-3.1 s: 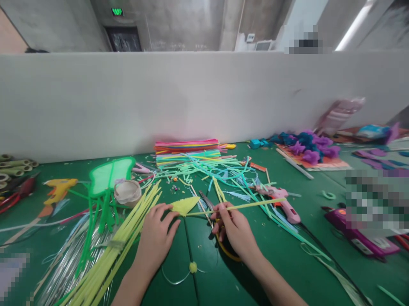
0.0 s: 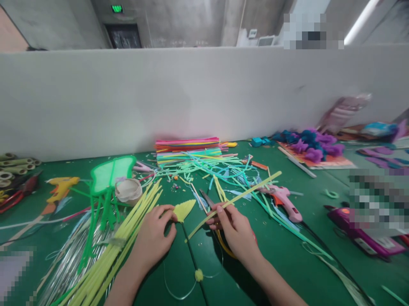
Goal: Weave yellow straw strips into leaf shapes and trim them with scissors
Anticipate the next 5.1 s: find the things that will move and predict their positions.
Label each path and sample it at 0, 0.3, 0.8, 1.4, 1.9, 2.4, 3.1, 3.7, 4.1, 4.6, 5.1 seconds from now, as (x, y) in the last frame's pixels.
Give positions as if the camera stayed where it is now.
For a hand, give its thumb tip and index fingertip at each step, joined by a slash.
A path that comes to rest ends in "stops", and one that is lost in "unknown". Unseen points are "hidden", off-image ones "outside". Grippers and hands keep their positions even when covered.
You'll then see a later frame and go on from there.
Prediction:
woven yellow leaf on a dark stem: (183, 210) (185, 210) (185, 209) (186, 212) (185, 212) (188, 215) (183, 213) (184, 213) (184, 214) (184, 214) (188, 218)
long yellow fuzzy strip: (231, 202) (230, 203) (226, 204) (225, 205) (224, 204) (224, 206) (219, 210) (216, 214) (216, 214) (213, 217) (210, 225)
left hand: (172, 222)/(177, 219) (179, 218)/(184, 209) (180, 221)/(184, 204) (182, 221)/(183, 208) (180, 221)/(181, 209) (179, 238)/(181, 238) (168, 221)/(170, 225) (168, 220)/(170, 223) (169, 227)/(169, 230) (163, 217)/(166, 223) (167, 218)/(167, 223)
right hand: (217, 205)/(213, 210) (217, 206)/(212, 210) (215, 208)/(210, 212) (214, 208)/(210, 213) (214, 207)/(210, 212) (213, 208)/(209, 212) (208, 212)/(208, 219) (208, 217)/(209, 216) (208, 218)/(208, 217) (204, 222)/(202, 226) (206, 228)/(202, 233)

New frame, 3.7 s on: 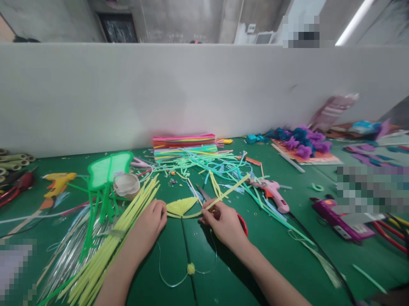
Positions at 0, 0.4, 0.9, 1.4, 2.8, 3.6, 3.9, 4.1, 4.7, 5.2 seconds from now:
long yellow fuzzy strip: (210, 206) (211, 206) (207, 208) (205, 215) (208, 217) (207, 217) (208, 217) (209, 217) (206, 215) (206, 220)
left hand: (166, 211)/(168, 215) (166, 218)/(166, 221) (161, 209)/(163, 214) (164, 210)/(165, 215) (173, 216)/(171, 213) (178, 227)/(179, 227) (178, 223)/(179, 227) (179, 220)/(180, 223) (178, 222)/(183, 221) (178, 219)/(184, 218)
right hand: (203, 208)/(204, 208) (203, 209)/(203, 209) (200, 213)/(197, 217) (201, 218)/(197, 223) (197, 216)/(198, 218) (198, 216)/(197, 218) (198, 216)/(197, 218) (197, 215)/(197, 217) (193, 216)/(193, 220) (196, 219)/(188, 220)

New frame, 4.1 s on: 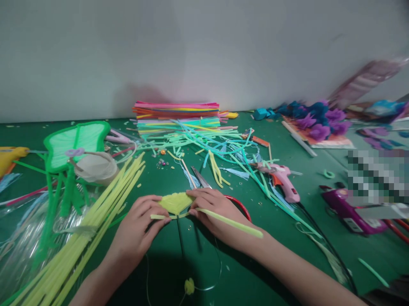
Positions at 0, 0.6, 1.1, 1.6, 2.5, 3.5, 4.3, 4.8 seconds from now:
long yellow fuzzy strip: (208, 212) (203, 210) (204, 218) (199, 220) (193, 210) (199, 229) (188, 228) (178, 202)
left hand: (166, 217)/(169, 220) (166, 219)/(173, 215) (166, 216)/(174, 213) (166, 219)/(173, 218) (165, 219)/(174, 216) (164, 220)/(174, 215) (164, 220)/(172, 220) (164, 219)/(169, 219)
right hand: (191, 211)/(191, 212) (187, 213)/(186, 216) (190, 216)/(179, 218) (187, 214)/(178, 216) (183, 216)/(175, 216) (184, 216)/(176, 218) (180, 220)/(175, 221) (178, 219)/(178, 220)

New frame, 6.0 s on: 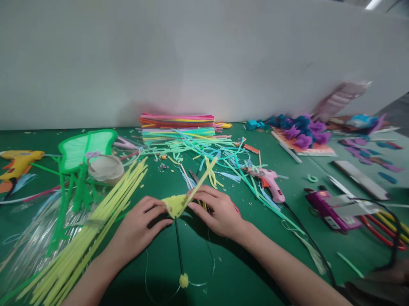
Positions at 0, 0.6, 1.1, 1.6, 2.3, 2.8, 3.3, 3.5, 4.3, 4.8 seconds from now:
woven yellow leaf on a dark stem: (175, 204) (177, 203) (179, 201) (179, 201) (178, 201) (180, 200) (177, 201) (177, 200) (178, 198) (182, 197)
long yellow fuzzy strip: (198, 185) (198, 176) (163, 178) (167, 202) (184, 185) (157, 203) (215, 208) (199, 192) (153, 243) (141, 224)
right hand: (191, 206)/(186, 200) (194, 204)/(188, 198) (187, 214)/(176, 205) (184, 211)/(178, 209) (186, 207)/(181, 206) (180, 215)/(174, 213) (181, 216)/(183, 208) (187, 206)/(178, 206) (180, 215)/(176, 214) (182, 211)/(182, 211)

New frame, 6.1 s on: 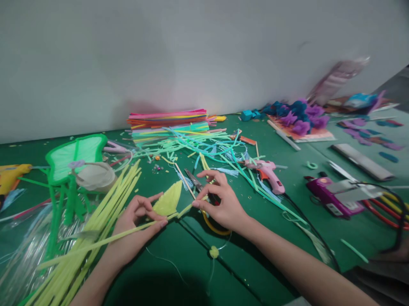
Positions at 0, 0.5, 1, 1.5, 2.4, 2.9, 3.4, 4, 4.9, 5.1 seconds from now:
woven yellow leaf on a dark stem: (169, 201) (172, 208) (171, 210) (174, 208) (169, 204) (176, 208) (175, 207) (176, 206) (174, 213) (176, 213)
long yellow fuzzy strip: (120, 235) (126, 257) (155, 262) (131, 261) (125, 214) (130, 219) (143, 231) (141, 233) (121, 243) (121, 240)
left hand: (165, 216)/(152, 211) (171, 225)/(172, 221) (173, 224)/(177, 225) (171, 224)/(174, 231) (155, 205)/(156, 193) (154, 210)/(157, 197) unknown
right hand: (193, 203)/(197, 204) (183, 223)/(183, 221) (183, 214)/(179, 214) (185, 211)/(182, 212) (178, 217)/(184, 209) (188, 215)/(187, 197) (187, 217)/(186, 197) (186, 210)/(188, 204) (189, 213)/(191, 213) (190, 213)/(192, 210)

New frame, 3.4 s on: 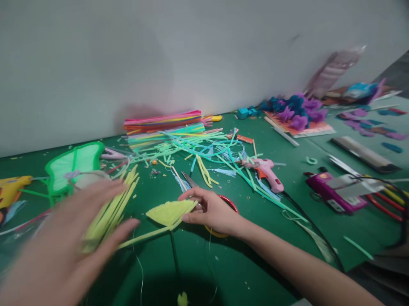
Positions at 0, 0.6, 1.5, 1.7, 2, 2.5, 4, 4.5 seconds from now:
woven yellow leaf on a dark stem: (170, 213) (172, 212) (169, 219) (171, 219) (171, 220) (173, 217) (173, 221) (170, 225)
long yellow fuzzy strip: (137, 239) (136, 242) (116, 253) (116, 250) (116, 246) (130, 244) (147, 246) (145, 248)
right hand: (181, 223)/(181, 202) (180, 216)/(184, 209) (183, 219)/(187, 218) (183, 219)/(187, 215) (186, 218)/(187, 209) (191, 207)/(189, 204) (193, 210)/(188, 211) (188, 200)/(188, 206)

